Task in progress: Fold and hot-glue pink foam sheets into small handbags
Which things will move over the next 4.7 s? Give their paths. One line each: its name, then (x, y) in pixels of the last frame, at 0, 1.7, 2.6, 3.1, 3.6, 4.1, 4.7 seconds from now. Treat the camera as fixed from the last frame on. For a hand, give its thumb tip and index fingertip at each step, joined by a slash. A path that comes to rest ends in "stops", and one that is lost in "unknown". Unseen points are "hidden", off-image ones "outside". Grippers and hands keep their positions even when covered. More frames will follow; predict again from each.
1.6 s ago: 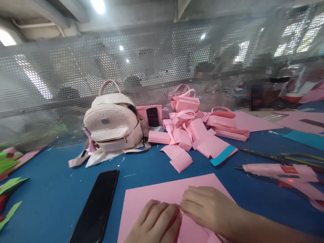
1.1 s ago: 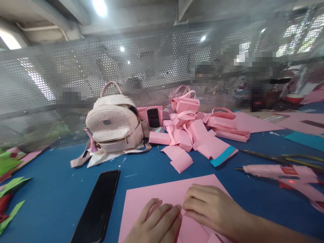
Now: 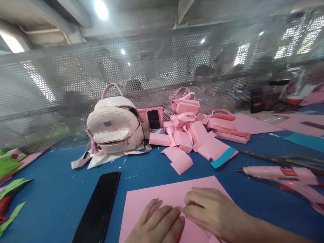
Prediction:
folded pink foam piece: (195, 233) (190, 228) (187, 222) (188, 221) (189, 230) outside outside
left hand: (176, 229)/(182, 217) (171, 220)/(182, 214) unknown
right hand: (187, 208)/(192, 217) (186, 211)/(178, 213) (197, 219)/(190, 223) (189, 215)/(183, 213) (193, 210)/(194, 216) (194, 217)/(216, 222) (196, 229)/outside

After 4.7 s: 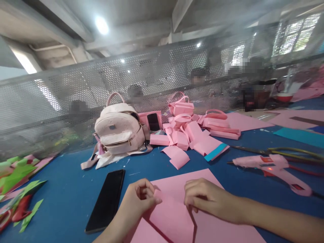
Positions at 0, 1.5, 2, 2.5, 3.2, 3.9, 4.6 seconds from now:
folded pink foam piece: (172, 217) (173, 210) (171, 207) (171, 207) (177, 214) (178, 208) (177, 213)
right hand: (184, 199)/(195, 215) (183, 209)/(177, 210) (184, 212)/(181, 211) (182, 210)/(175, 207) (185, 214)/(174, 203) (183, 185)/(195, 191) (184, 200)/(185, 196)

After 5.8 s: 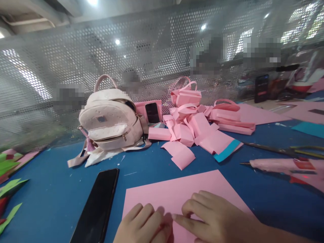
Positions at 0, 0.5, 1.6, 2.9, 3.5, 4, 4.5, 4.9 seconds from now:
folded pink foam piece: (182, 235) (181, 237) outside outside (205, 242) (202, 234) (202, 238) (205, 238)
left hand: (163, 214)/(163, 229) (159, 218)/(167, 223) outside/(167, 242) outside/(187, 230) outside/(193, 232) (184, 239)/(190, 226) (187, 233)/(187, 234) (187, 240)/(196, 227)
right hand: (193, 235)/(173, 220) (191, 231)/(174, 222) outside/(196, 234) (191, 215)/(185, 210) (196, 206)/(201, 218) (198, 207)/(204, 222) (199, 214)/(207, 223) (204, 220)/(207, 227)

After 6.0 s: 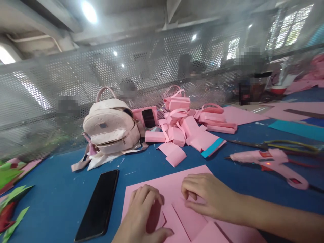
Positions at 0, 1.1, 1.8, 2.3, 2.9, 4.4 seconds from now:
folded pink foam piece: (186, 225) (188, 228) (185, 221) (178, 213) (183, 223) (185, 221)
left hand: (174, 230)/(163, 206) (176, 218)/(175, 220) (180, 200)/(172, 215) unknown
right hand: (188, 203)/(190, 200) (183, 209)/(194, 205) (183, 198)/(198, 206) (184, 210)/(191, 203) (184, 216)/(191, 210) (184, 193)/(199, 216)

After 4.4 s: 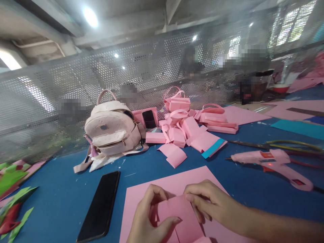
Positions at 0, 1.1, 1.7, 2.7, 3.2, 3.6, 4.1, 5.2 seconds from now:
folded pink foam piece: (183, 223) (183, 227) (184, 228) (184, 229) (184, 230) (186, 230) (185, 229) (182, 228)
left hand: (180, 217)/(167, 205) (181, 217)/(184, 217) (182, 220)/(187, 219) (179, 222)/(190, 221) (179, 224)/(189, 224) (185, 231)/(187, 232) (186, 228)/(182, 235) (180, 215)/(180, 214)
right hand: (182, 195)/(198, 217) (183, 208)/(186, 210) (187, 213)/(184, 210) (184, 212)/(184, 215) (188, 215)/(183, 218) (186, 219)/(189, 224) (185, 223)/(184, 225) (183, 222)/(182, 216)

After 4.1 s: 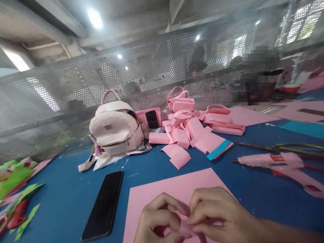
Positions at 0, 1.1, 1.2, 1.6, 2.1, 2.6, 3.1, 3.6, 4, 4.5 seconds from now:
folded pink foam piece: (191, 234) (188, 232) (188, 231) (187, 230) (187, 230) (188, 231) (186, 234) (189, 237) (188, 234) (192, 220)
left hand: (193, 233)/(189, 240) (187, 219)/(187, 218) (184, 216)/(186, 217) (184, 216)/(187, 207) (181, 213)/(180, 210) (185, 214)/(189, 212) (181, 215)/(183, 216) (186, 225)/(183, 203) (190, 210)/(182, 194) (176, 202)/(181, 222)
right hand: (192, 228)/(190, 230) (190, 226)/(188, 219) (187, 221)/(184, 212) (187, 224)/(192, 224) (181, 213)/(209, 225) (182, 218)/(207, 231) (184, 218)/(207, 232) (187, 225)/outside (189, 212)/(215, 232) (191, 187)/(184, 180)

